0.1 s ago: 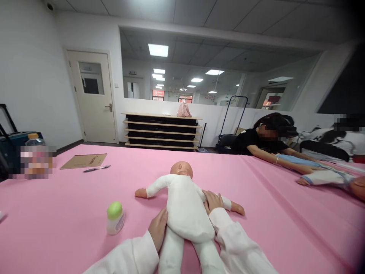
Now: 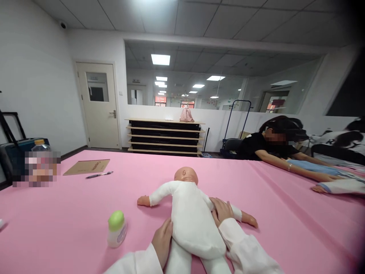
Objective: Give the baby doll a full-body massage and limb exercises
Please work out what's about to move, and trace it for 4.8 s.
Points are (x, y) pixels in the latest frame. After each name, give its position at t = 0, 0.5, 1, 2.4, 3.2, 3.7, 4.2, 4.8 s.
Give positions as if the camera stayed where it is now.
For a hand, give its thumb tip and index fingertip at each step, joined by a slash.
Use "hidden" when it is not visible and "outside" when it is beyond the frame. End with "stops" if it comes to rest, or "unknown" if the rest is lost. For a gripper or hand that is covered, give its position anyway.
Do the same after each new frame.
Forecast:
small bottle with green cap: (117, 229) (117, 229) (117, 229) (117, 229) (117, 229) (117, 227) (134, 233) (157, 243)
left hand: (172, 219)/(179, 215) (171, 219)/(175, 214) (172, 220)/(171, 205) (171, 219)/(168, 205) (154, 227)/(154, 211) (128, 218)/(108, 205) unknown
right hand: (215, 210)/(208, 199) (216, 211)/(208, 201) (215, 214)/(206, 205) (213, 212)/(204, 206) (210, 211)/(201, 209) (194, 243)/(175, 245) (185, 247)/(166, 255) (189, 244)/(164, 266)

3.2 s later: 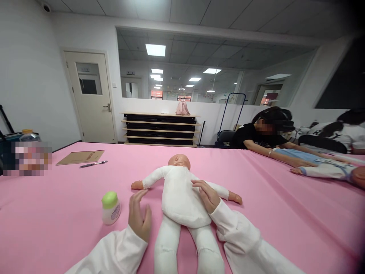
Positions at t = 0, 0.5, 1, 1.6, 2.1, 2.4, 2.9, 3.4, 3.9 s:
small bottle with green cap: (111, 208) (112, 204) (128, 209) (150, 215) (134, 204) stops
left hand: (147, 203)/(147, 190) (123, 197)/(103, 186) unknown
right hand: (200, 188)/(192, 188) (182, 210)/(165, 214) (175, 217)/(158, 225) (178, 213)/(156, 233) (178, 214)/(158, 233) (177, 215)/(158, 233) (177, 211)/(158, 233) (178, 211)/(162, 228) (178, 212)/(163, 229)

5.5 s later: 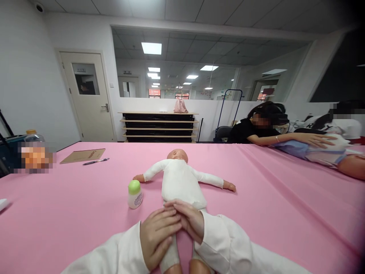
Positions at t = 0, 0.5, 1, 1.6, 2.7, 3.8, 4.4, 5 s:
left hand: (171, 240)/(182, 225) (178, 187)/(184, 185) (180, 189)/(188, 189) (181, 194)/(185, 196) (183, 197)/(188, 194) (181, 192)/(184, 189) (181, 194)/(184, 192) (182, 197)/(185, 196)
right hand: (173, 205)/(166, 206) (180, 178)/(172, 173) (188, 179)/(180, 177) (187, 181)/(183, 186) (191, 180)/(184, 181) (193, 181)/(184, 179) (191, 182)/(183, 180) (189, 183)/(181, 184)

